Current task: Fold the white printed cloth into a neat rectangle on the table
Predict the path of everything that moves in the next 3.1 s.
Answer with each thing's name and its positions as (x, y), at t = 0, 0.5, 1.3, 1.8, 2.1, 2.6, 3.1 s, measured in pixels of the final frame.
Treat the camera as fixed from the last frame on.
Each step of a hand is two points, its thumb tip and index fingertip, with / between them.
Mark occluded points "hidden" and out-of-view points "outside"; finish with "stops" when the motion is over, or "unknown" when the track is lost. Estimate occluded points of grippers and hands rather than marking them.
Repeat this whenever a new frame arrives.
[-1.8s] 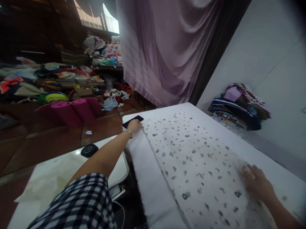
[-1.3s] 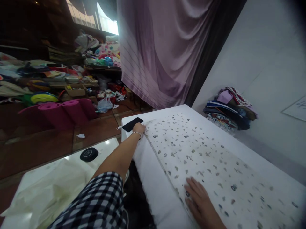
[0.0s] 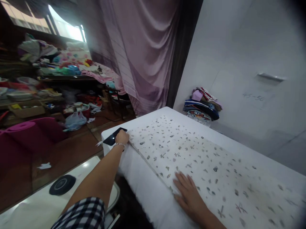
white printed cloth: (215, 163) (220, 167) (222, 169) (218, 169) (217, 170) (208, 169) (211, 176)
left hand: (126, 135)/(125, 134) (122, 135)/(123, 133) (148, 133)/(146, 129) (168, 127)/(165, 123) (165, 126)/(162, 122) (171, 153)/(173, 145) (173, 166)/(176, 158)
right hand: (176, 196)/(172, 181) (165, 200)/(162, 177) (161, 203)/(160, 180) (158, 191)/(157, 185) (159, 193)/(158, 183) (163, 198)/(163, 176) (190, 217)/(190, 191)

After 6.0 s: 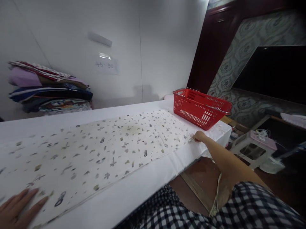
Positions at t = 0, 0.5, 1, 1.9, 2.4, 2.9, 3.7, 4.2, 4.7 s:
right hand: (195, 138)/(196, 140) (199, 137)/(198, 137) (195, 137)/(194, 136) (187, 143)/(184, 145) (189, 145)/(186, 146) (179, 148)/(176, 149) (175, 150)/(173, 151) (190, 144)/(186, 144) (193, 141)/(190, 142)

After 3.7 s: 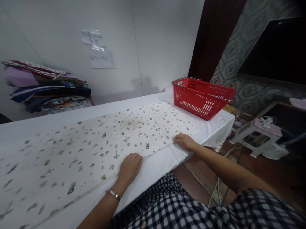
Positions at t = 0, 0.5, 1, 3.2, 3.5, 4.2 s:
white printed cloth: (107, 139) (107, 137) (107, 137) (103, 149) stops
left hand: (141, 159)/(141, 162) (142, 160)/(143, 160) (142, 159)/(143, 159) (121, 179)/(121, 180) (101, 186)/(105, 184) (97, 188)/(100, 189)
right hand: (175, 142)/(173, 142) (191, 134)/(187, 134) (194, 132)/(191, 133) unknown

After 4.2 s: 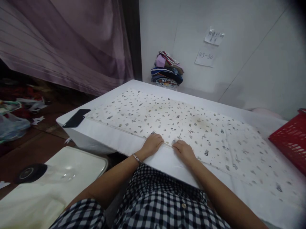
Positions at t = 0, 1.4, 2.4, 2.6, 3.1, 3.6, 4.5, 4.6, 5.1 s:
white printed cloth: (177, 123) (175, 120) (170, 118) stops
left hand: (163, 142)/(163, 144) (146, 139)/(146, 141) (124, 131)/(127, 132) (120, 130)/(123, 131) (119, 131)/(121, 130) (112, 128)/(116, 127) (108, 128)/(110, 129) stops
right hand: (174, 147)/(172, 149) (170, 151)/(167, 150) (157, 146)/(155, 146) (157, 146)/(155, 145) stops

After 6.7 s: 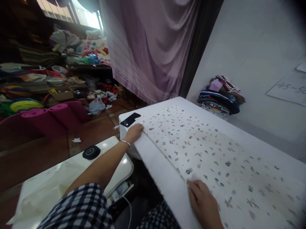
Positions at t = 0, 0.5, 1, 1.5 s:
left hand: (141, 130)/(144, 129) (141, 124)/(139, 125) (139, 124)/(139, 125) (137, 124)/(137, 125)

